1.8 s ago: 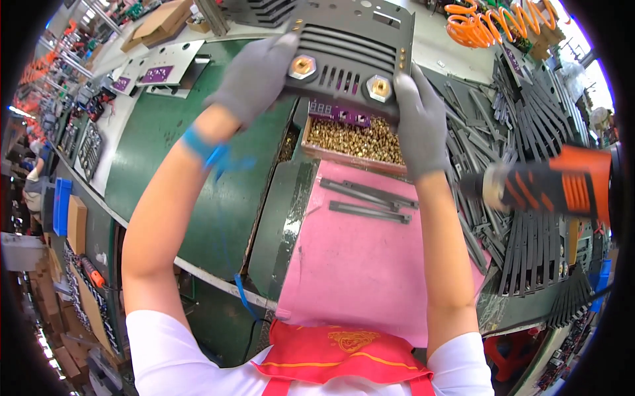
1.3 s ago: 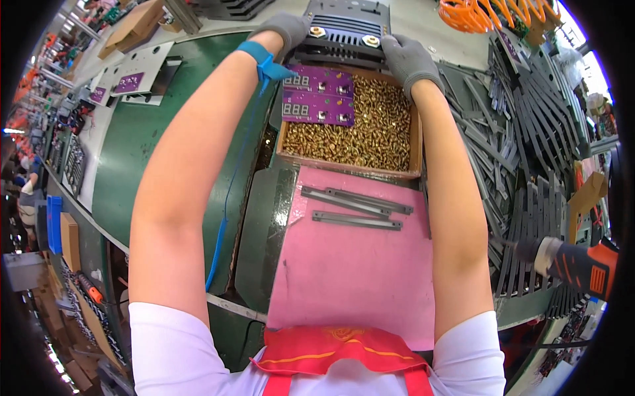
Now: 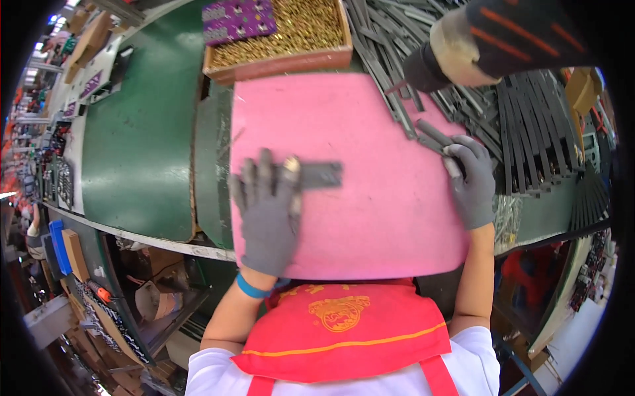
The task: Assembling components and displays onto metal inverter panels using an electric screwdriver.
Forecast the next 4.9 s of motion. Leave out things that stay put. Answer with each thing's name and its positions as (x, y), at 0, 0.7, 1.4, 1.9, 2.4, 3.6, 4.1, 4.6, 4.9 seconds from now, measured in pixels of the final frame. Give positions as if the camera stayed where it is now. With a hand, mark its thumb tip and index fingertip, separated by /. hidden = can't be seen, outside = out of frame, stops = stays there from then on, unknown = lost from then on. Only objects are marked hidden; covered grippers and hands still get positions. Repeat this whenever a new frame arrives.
bunch of gray metal strips: (298, 175) (276, 165) (276, 165) (288, 186) (288, 196) (280, 191) stops
pair of gray metal strips: (437, 139) (423, 206) (415, 201) (415, 201) (415, 201) (430, 172) (401, 190) stops
gray metal strip: (396, 104) (396, 104) (396, 104) (414, 176) (416, 186) (414, 170) (383, 163) (381, 160) (399, 167)
gray metal strip: hidden hidden hidden hidden hidden (439, 186) (406, 212) (294, 220) (303, 213)
left hand: (297, 193)/(293, 158) (392, 210)/(405, 187) (340, 188)/(336, 155) (305, 203)/(281, 161) (310, 215)/(283, 171) (408, 235)/(426, 206) (367, 245)/(380, 230) (249, 236)/(257, 220) (337, 238)/(346, 229)
right hand: (447, 161)/(451, 153) (449, 209)/(450, 194) (398, 135)/(403, 106) (450, 186)/(443, 174) (428, 107)/(423, 87) (467, 160)/(462, 146) (448, 186)/(450, 163) (411, 163)/(402, 150) (427, 168)/(422, 156)

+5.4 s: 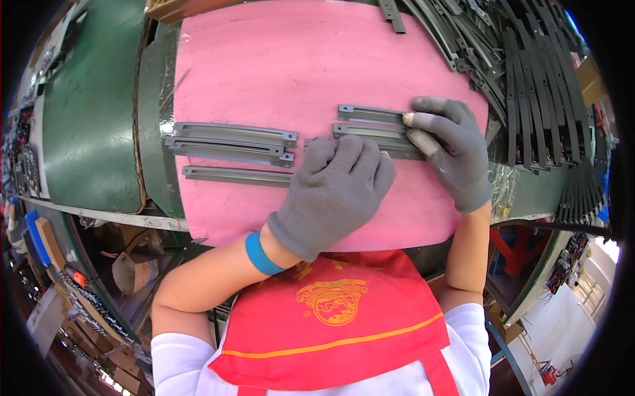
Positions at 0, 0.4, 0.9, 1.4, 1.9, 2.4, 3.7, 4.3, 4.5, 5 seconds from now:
bunch of gray metal strips: (234, 144) (234, 144) (235, 130) (227, 131) (225, 133) (225, 149) stops
pair of gray metal strips: (382, 136) (391, 142) (402, 145) stops
gray metal strip: (385, 115) (388, 110) (406, 122) stops
gray metal strip: (382, 152) (328, 172) (319, 163) (319, 163) (319, 163) (337, 164) (228, 176) stops
gray panel with two brass terminals: hidden hidden (573, 94) (567, 116) (577, 91) (442, 70) (237, 145) (227, 141) stops
gray panel with two brass terminals: hidden hidden (585, 99) (571, 123) (598, 120) (514, 121) (405, 123) (411, 127) stops
orange and black electric screwdriver: outside outside outside outside outside outside outside hidden hidden (594, 140)
left hand: (362, 173)/(372, 162) (295, 201)/(303, 179) (232, 179)/(201, 140) (237, 182)/(223, 147) (254, 182)/(253, 151) (329, 184)/(338, 170) (176, 197)/(163, 162) outside outside outside
right hand: (416, 133)/(414, 115) (424, 140)/(422, 123) (593, 180)/(607, 145) (573, 138)/(576, 120) (569, 166)/(583, 149) (480, 174)/(502, 156) (378, 215)/(395, 159) unknown

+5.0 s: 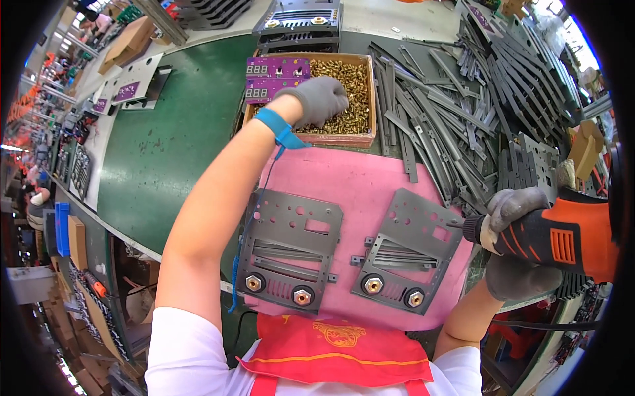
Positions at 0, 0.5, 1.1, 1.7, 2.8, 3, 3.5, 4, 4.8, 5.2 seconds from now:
gray panel with two brass terminals: (408, 251) (408, 251) (408, 251) (408, 251) (401, 267) (406, 246) (397, 252) stops
orange and black electric screwdriver: (556, 238) (547, 258) (529, 313) (544, 322) (565, 275) (556, 255) (539, 253) (514, 259) (512, 237) (506, 240)
handful of brass screws: (337, 101) (341, 105) (405, 273) (401, 274) hidden hidden hidden hidden hidden hidden
brass screw: hidden hidden hidden hidden (474, 247) (466, 236) (451, 241) (439, 250) stops
left hand: (345, 101)/(341, 104) (335, 88)/(355, 96) (400, 246)/(413, 258) (402, 244)/(419, 264) (373, 327)/(381, 320) (382, 308)/(390, 299) (374, 313)/(382, 307) (374, 315)/(384, 305) (410, 245)/(420, 221) (413, 247)/(420, 223)
right hand: (557, 296)/(539, 190) (520, 301)/(517, 218) (546, 338)/(556, 320) (524, 345)/(530, 311) (546, 259)/(546, 249) (549, 258)/(542, 229) (551, 259)/(541, 231) (538, 259)/(516, 240) (524, 225)/(506, 223) (517, 244)/(507, 241)

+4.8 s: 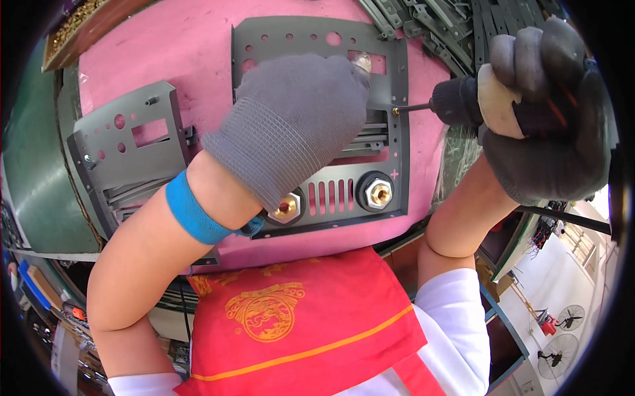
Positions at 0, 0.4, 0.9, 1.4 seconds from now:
orange and black electric screwdriver: (541, 107) (539, 113) (584, 209) (573, 258)
brass screw: (396, 111) (394, 115) (402, 125) (402, 125)
left hand: (342, 108)/(353, 67) (348, 112)/(353, 70) (361, 115)/(379, 105) (365, 107)/(385, 143)
right hand: (598, 104)/(562, 79) (600, 145)/(571, 124) (584, 306)/(588, 280) (582, 313)/(565, 347)

